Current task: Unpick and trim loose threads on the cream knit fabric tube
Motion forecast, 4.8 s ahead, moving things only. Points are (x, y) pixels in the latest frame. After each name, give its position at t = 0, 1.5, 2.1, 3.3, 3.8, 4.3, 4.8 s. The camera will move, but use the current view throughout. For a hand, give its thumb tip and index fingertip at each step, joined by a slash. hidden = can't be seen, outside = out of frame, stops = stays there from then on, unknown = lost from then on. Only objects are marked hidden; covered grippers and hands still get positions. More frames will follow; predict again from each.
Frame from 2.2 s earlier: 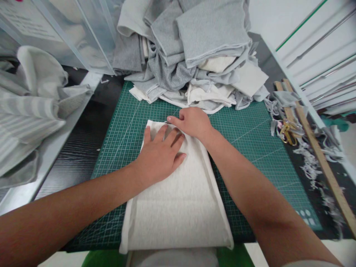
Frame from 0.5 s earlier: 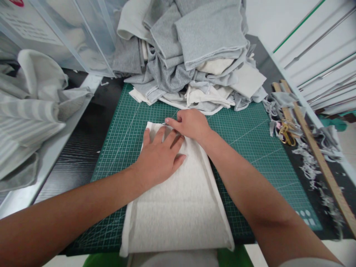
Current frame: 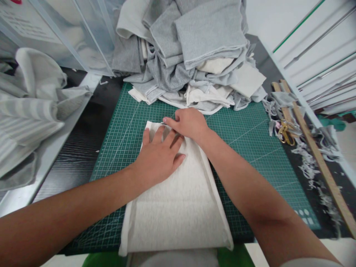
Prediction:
small metal thread snips: (163, 122) (159, 122) (159, 121) (157, 122) (157, 122) (154, 122) (152, 122)
right hand: (164, 118)/(176, 123) (160, 118)/(172, 121) (160, 117)/(172, 121) (157, 118)/(170, 120) (158, 118)/(168, 120) (155, 118)/(165, 119) (153, 118)/(164, 117)

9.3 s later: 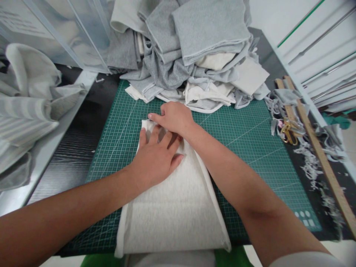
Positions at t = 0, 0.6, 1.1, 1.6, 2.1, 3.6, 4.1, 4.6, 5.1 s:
small metal thread snips: (149, 119) (148, 119) (148, 119) (147, 118) (147, 118) (174, 124) (177, 123) (175, 124) (173, 123)
right hand: (149, 114)/(161, 118) (150, 114)/(163, 119) (149, 114)/(164, 119) (148, 113)/(163, 120) (148, 113)/(163, 119) (176, 119)/(192, 127) (178, 119)/(194, 126) (176, 120)/(191, 127) (174, 119)/(188, 126)

